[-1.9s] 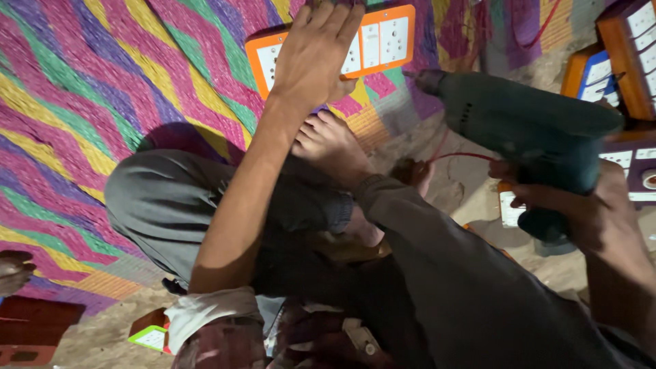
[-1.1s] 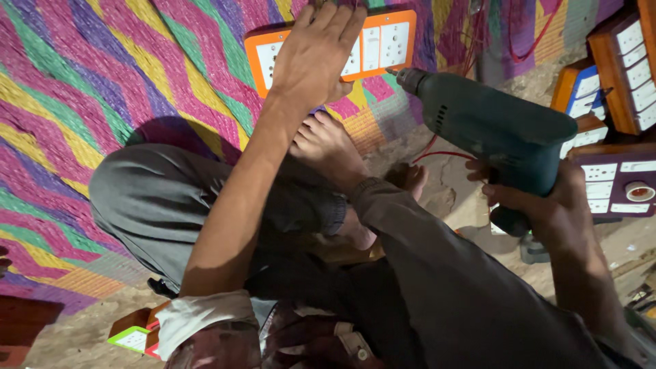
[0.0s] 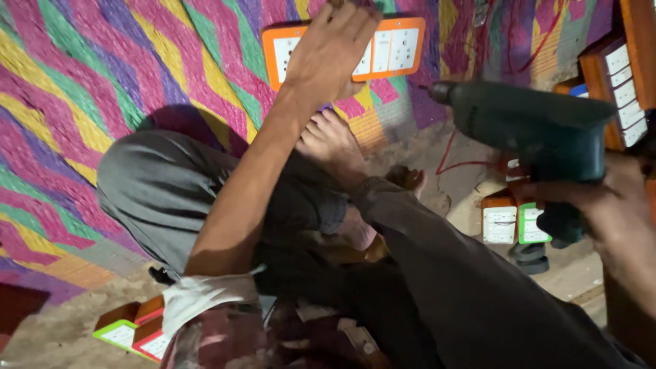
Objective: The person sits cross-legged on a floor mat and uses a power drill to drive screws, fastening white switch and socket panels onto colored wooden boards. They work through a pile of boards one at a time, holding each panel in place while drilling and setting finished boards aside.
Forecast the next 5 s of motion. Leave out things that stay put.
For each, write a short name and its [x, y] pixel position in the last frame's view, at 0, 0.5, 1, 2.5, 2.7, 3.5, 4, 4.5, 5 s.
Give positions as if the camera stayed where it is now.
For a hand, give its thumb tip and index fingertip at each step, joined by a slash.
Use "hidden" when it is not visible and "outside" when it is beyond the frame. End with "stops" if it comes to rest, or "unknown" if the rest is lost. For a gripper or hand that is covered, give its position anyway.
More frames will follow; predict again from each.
dark green power drill: [538, 128] [503, 134] [500, 137] [518, 121] [513, 121] [510, 127] [506, 130] [501, 132] [497, 136]
left hand: [354, 81]/[374, 15] [387, 83]/[390, 75] [387, 78]/[398, 58] [344, 85]/[368, 12] [344, 85]/[368, 12] [360, 85]/[376, 15] [383, 78]/[385, 75] [388, 72]/[392, 59] [388, 70]/[392, 51]
right hand: [532, 189]/[522, 169] [497, 187]/[495, 170] [497, 191]/[493, 177] [507, 179]/[511, 168] [508, 182]/[517, 166] [506, 181]/[517, 173] [502, 179]/[505, 172] [498, 181]/[505, 176] [492, 185]/[501, 180]

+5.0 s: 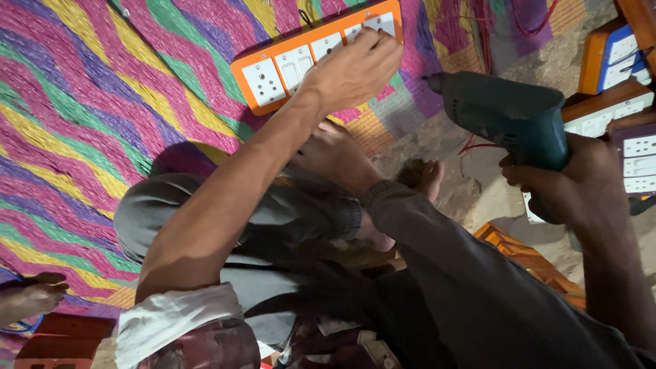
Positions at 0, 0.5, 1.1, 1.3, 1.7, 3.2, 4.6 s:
dark green power drill: [510, 116] [512, 114] [522, 118] stops
left hand: [376, 66]/[377, 46] [306, 123]/[288, 113] [315, 149]/[302, 133] [313, 149]/[305, 136] [307, 137]/[303, 132] [265, 130]/[292, 127] [303, 135]/[300, 123]

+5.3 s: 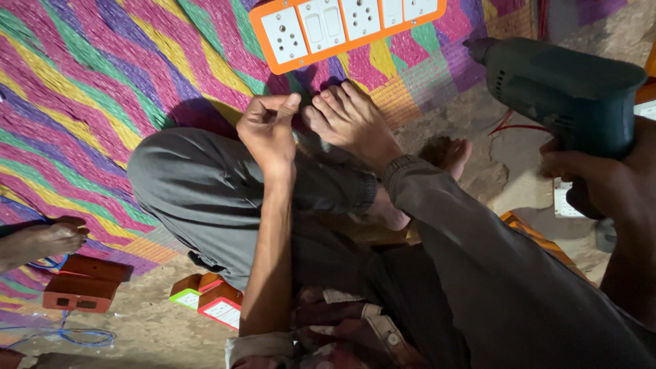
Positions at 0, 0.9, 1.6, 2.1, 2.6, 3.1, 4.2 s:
dark green power drill: [570, 92] [566, 92] [545, 42] [536, 51] [557, 4] [532, 39] [572, 105]
orange-framed switchboard: [346, 21] [346, 21] [346, 21] [346, 21] [346, 21] [346, 21] [376, 63]
left hand: [293, 94]/[287, 100] [284, 87]/[289, 115] [305, 221]/[293, 229] [259, 354]/[250, 348] [297, 345]/[269, 359] [372, 126]/[351, 80] [395, 82]/[402, 27]
right hand: [325, 120]/[318, 107] [323, 121]/[315, 109] [559, 101]/[572, 81] [599, 82]/[597, 53] [618, 28]/outside [561, 71]/[594, 34] [558, 144]/[551, 132]

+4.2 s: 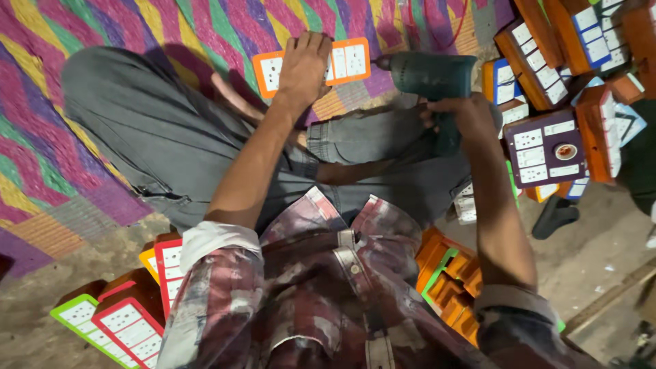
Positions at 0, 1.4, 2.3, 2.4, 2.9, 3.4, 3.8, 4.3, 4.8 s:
dark green power drill: [436, 80] [428, 71] [428, 70] [428, 70] [427, 62] [447, 46] [442, 48] [447, 60] [440, 57]
orange-framed switchboard: [312, 68] [318, 78] [319, 78] [319, 78] [319, 78] [319, 78] [317, 78] [317, 83] [311, 73]
left hand: [326, 87]/[328, 42] [323, 84]/[337, 57] [325, 82]/[337, 58] [324, 82]/[337, 58] [320, 85]/[333, 57] [320, 88]/[332, 57] [335, 103]/[337, 54] [336, 107]/[342, 63] [335, 92]/[335, 46]
right hand: [434, 107]/[429, 104] [432, 107]/[428, 100] [435, 108]/[432, 100] [434, 108]/[431, 99] [447, 103]/[449, 92] [464, 80]/[467, 72] [454, 79]/[459, 84] [456, 93]/[458, 92] [448, 88]/[456, 92]

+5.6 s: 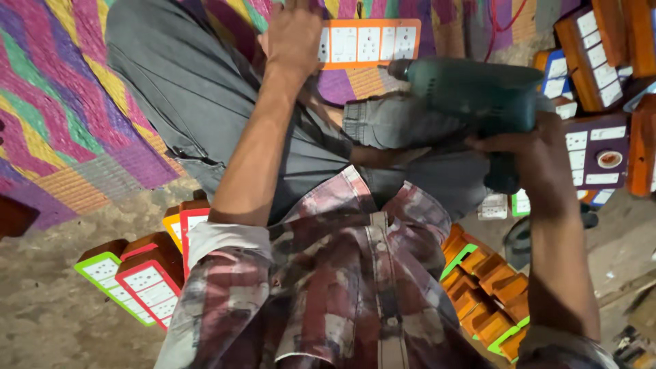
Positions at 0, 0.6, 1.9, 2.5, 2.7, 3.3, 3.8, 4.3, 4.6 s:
dark green power drill: [482, 97] [441, 87] [431, 78] [435, 72] [442, 71] [448, 26] [448, 21] [455, 9] [473, 32]
orange-framed switchboard: [357, 44] [384, 40] [385, 37] [387, 40] [386, 39] [376, 42] stops
left hand: [313, 64]/[310, 19] [338, 51]/[346, 24] [335, 47]/[349, 19] [336, 47]/[350, 16] [334, 49]/[346, 19] [337, 49]/[346, 26] [338, 48]/[346, 27] [336, 47]/[348, 20] [339, 52]/[350, 22]
right hand: [488, 145]/[485, 113] [438, 137]/[442, 137] [447, 119]/[459, 107] [464, 116]/[463, 110] [465, 114]/[472, 110] [463, 75]/[454, 65] [463, 73]/[462, 63] [476, 55]/[488, 50] [486, 85]/[495, 68]

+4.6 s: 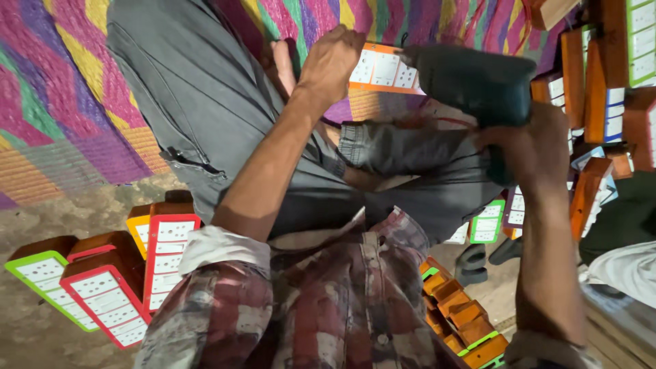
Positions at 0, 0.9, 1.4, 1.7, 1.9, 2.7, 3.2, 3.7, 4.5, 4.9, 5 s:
dark green power drill: [480, 85] [424, 134] [425, 134] [426, 135] [425, 134] [420, 135] [421, 135] [427, 136] [428, 136] [421, 134] [420, 134]
orange-framed switchboard: [377, 68] [390, 72] [388, 70] [387, 73] stops
left hand: [342, 69]/[358, 43] [359, 90]/[381, 44] [354, 84]/[371, 55] [352, 88]/[372, 51] [350, 84]/[371, 45] [356, 42]/[353, 32] [355, 75]/[356, 31] [329, 84]/[353, 40] [340, 79]/[359, 41] [337, 64]/[358, 37] [337, 64]/[358, 37]
right hand: [484, 136]/[492, 122] [431, 168]/[444, 167] [428, 168]/[436, 165] [429, 169]/[434, 166] [428, 167]/[436, 165] [422, 168]/[433, 160] [423, 167]/[433, 160] [428, 172]/[432, 170] [426, 177]/[430, 173] [421, 175]/[425, 172] [420, 175]/[424, 171]

